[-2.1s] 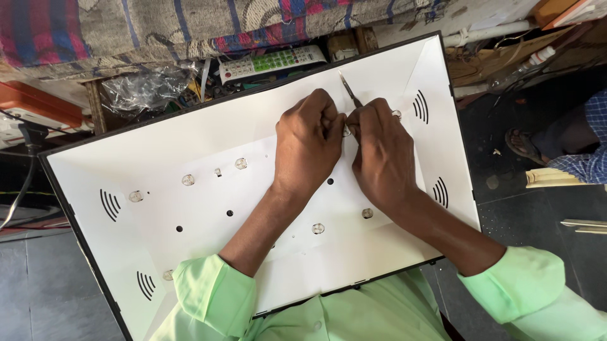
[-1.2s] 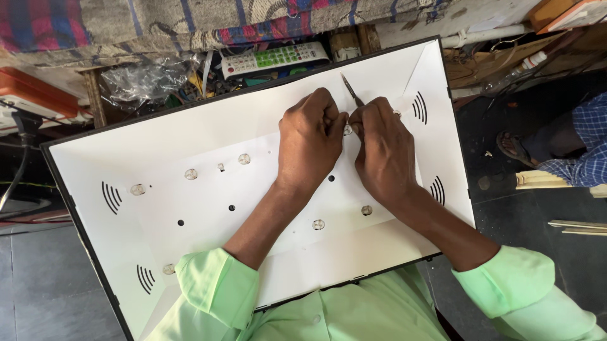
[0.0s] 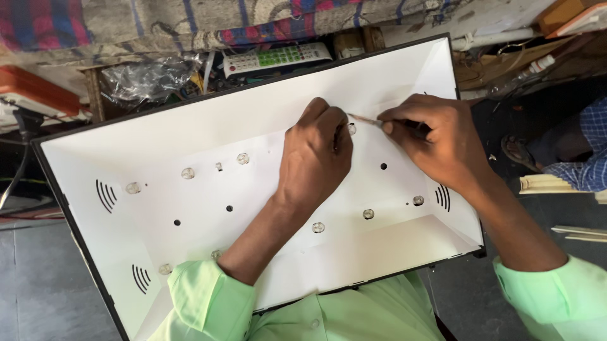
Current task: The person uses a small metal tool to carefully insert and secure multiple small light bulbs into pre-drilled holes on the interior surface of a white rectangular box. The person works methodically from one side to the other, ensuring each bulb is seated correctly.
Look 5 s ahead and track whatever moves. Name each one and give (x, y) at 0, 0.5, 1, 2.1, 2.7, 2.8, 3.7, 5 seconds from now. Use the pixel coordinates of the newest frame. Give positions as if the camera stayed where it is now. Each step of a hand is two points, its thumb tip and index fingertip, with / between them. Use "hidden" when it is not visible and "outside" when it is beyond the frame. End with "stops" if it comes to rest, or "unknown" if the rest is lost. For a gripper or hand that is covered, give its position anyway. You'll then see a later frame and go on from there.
small metal scalpel: (377, 122) (380, 122) (379, 124) (375, 119) (365, 129) (366, 129) (378, 139) hidden
white rectangular backlight box: (266, 189) (266, 189) (266, 189) (266, 189) (266, 189) (266, 189) (266, 189) (275, 180)
left hand: (342, 128)/(341, 128) (343, 132)/(347, 130) (346, 131)/(351, 128) (347, 129)/(350, 122) (344, 160)/(345, 157) (343, 161)/(347, 158) (337, 165)/(340, 160) (121, 258)/(41, 244)
right hand: (386, 126)/(382, 116) (387, 124)/(382, 116) (385, 125)/(380, 116) (367, 130)/(370, 120) (360, 137)/(370, 131) (362, 138)/(370, 131) (368, 147)/(365, 132) (477, 182)/(467, 183)

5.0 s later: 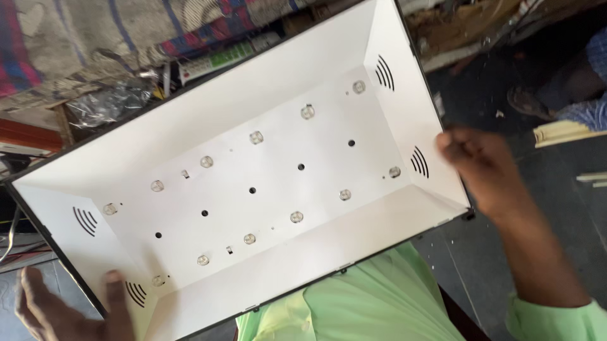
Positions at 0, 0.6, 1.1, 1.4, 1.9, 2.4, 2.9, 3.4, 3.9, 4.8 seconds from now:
small metal scalpel: hidden hidden (425, 185) (386, 176) (381, 198) (380, 203) (375, 204) (369, 195) (360, 189) (373, 214)
white rectangular backlight box: (247, 178) (231, 191) (221, 192) (229, 185) stops
left hand: (109, 273)/(28, 270) (104, 252)/(25, 250) (333, 274)/(318, 214) (332, 282)/(317, 217) (330, 270)/(319, 215) (333, 269)/(322, 217) (336, 251)/(322, 198) stops
right hand: (437, 142)/(432, 145) (433, 145)/(422, 141) (406, 173)/(390, 143) (358, 185)/(344, 182) (344, 201)/(342, 187) (346, 203)/(343, 197) (342, 202)/(337, 193) (336, 201)/(334, 192) (334, 197)/(330, 189) (339, 205)/(334, 195)

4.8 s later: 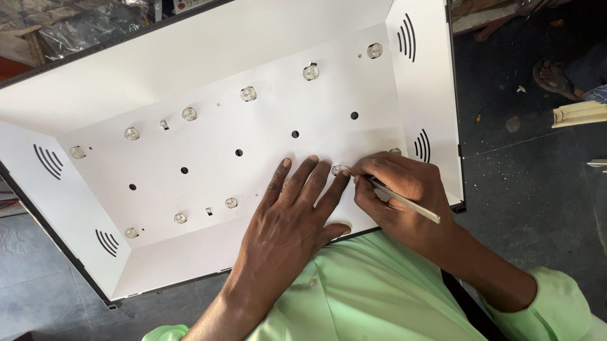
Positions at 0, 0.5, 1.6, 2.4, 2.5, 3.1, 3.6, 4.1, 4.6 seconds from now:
small metal scalpel: (398, 198) (402, 195) (396, 177) (398, 185) (398, 187) (400, 194) (396, 194) (392, 206) (387, 211)
left hand: (350, 231)/(341, 170) (349, 232)/(340, 171) (350, 231)/(339, 171) (348, 230)/(337, 169) (347, 228)/(337, 168) (311, 193)/(333, 161) (310, 189)/(332, 159) (308, 188)/(329, 156) (310, 188)/(328, 155)

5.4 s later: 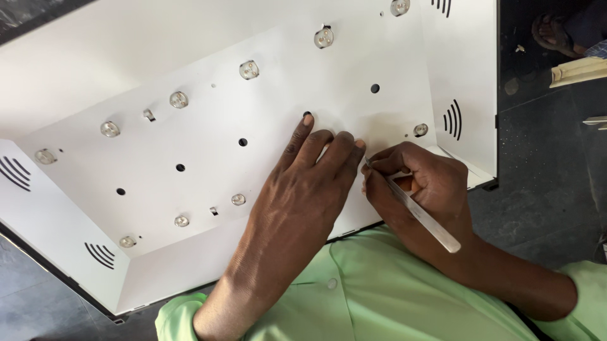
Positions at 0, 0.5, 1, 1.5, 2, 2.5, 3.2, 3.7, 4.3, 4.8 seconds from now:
small metal scalpel: (414, 207) (403, 220) (398, 221) (401, 218) (397, 220) (407, 235) (425, 216) (425, 207) (425, 201) (451, 205)
left hand: (336, 179)/(355, 137) (335, 184)/(359, 144) (334, 184)/(362, 145) (334, 188)/(362, 148) (334, 187)/(367, 149) (332, 190)/(366, 153) (351, 189)/(369, 156) (365, 188)/(372, 160) (362, 189)/(371, 159) (348, 191)/(367, 162)
right hand: (371, 176)/(370, 171) (367, 182)/(369, 177) (365, 182)/(370, 182) (372, 193)/(367, 179) (370, 194)/(370, 181) (363, 198)/(362, 195) (384, 195)/(378, 186) (384, 190)/(378, 186) (382, 188)/(375, 185) (404, 185)/(399, 170)

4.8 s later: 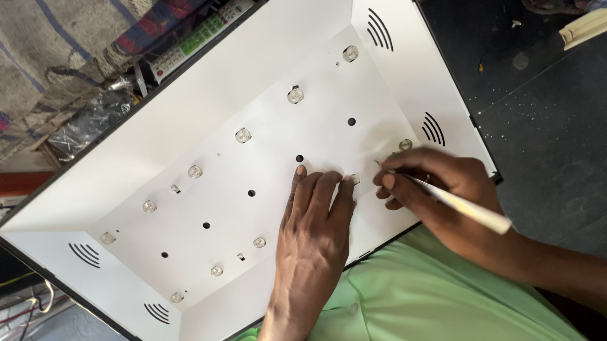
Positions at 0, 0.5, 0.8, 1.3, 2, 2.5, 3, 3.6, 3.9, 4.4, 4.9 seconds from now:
small metal scalpel: (444, 196) (452, 187) (432, 139) (399, 117) (351, 136) (323, 140) (287, 157) (407, 165) (368, 161) (375, 157) (371, 151)
left hand: (338, 208)/(346, 177) (340, 207)/(342, 175) (348, 204)/(344, 178) (350, 184)/(344, 177) (348, 196)/(350, 176) (348, 196)/(349, 180) (346, 198)/(352, 189) (354, 194)/(354, 178) (357, 196)/(354, 179) (353, 206)/(352, 204) (360, 217)/(360, 205)
right hand: (391, 189)/(383, 176) (389, 181)/(373, 165) (390, 154)/(377, 144) (370, 158)/(364, 151) (355, 168)/(353, 159) (346, 163)/(351, 155) (327, 169)/(332, 162) (380, 181)/(352, 159) (371, 184)/(354, 158) (377, 180)/(358, 160) (371, 173)/(362, 163)

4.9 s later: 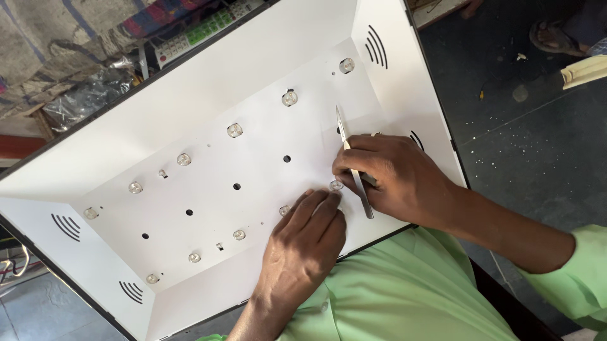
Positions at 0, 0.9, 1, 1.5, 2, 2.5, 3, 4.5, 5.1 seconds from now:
small metal scalpel: (353, 165) (352, 165) (352, 161) (381, 194) outside (468, 133) (424, 41) (421, 19) outside
white rectangular backlight box: (231, 177) (231, 177) (231, 177) (231, 177) (231, 177) (224, 182) (217, 177) (202, 176) (202, 176)
left hand: (335, 226)/(335, 215) (330, 219)/(328, 210) (330, 223)/(331, 212) (335, 228)/(332, 221) (376, 242)/(370, 187) (397, 258)/(389, 180) (324, 89)/outside (348, 103)/(323, 35) (369, 129)/(332, 63)
right hand: (351, 185)/(342, 175) (362, 189)/(341, 170) (366, 193)/(340, 169) (357, 223)/(345, 197) (519, 182)/(511, 140) (411, 155)/(419, 121) (363, 64)/outside (376, 41)/(368, 11) (344, 26)/(341, 12)

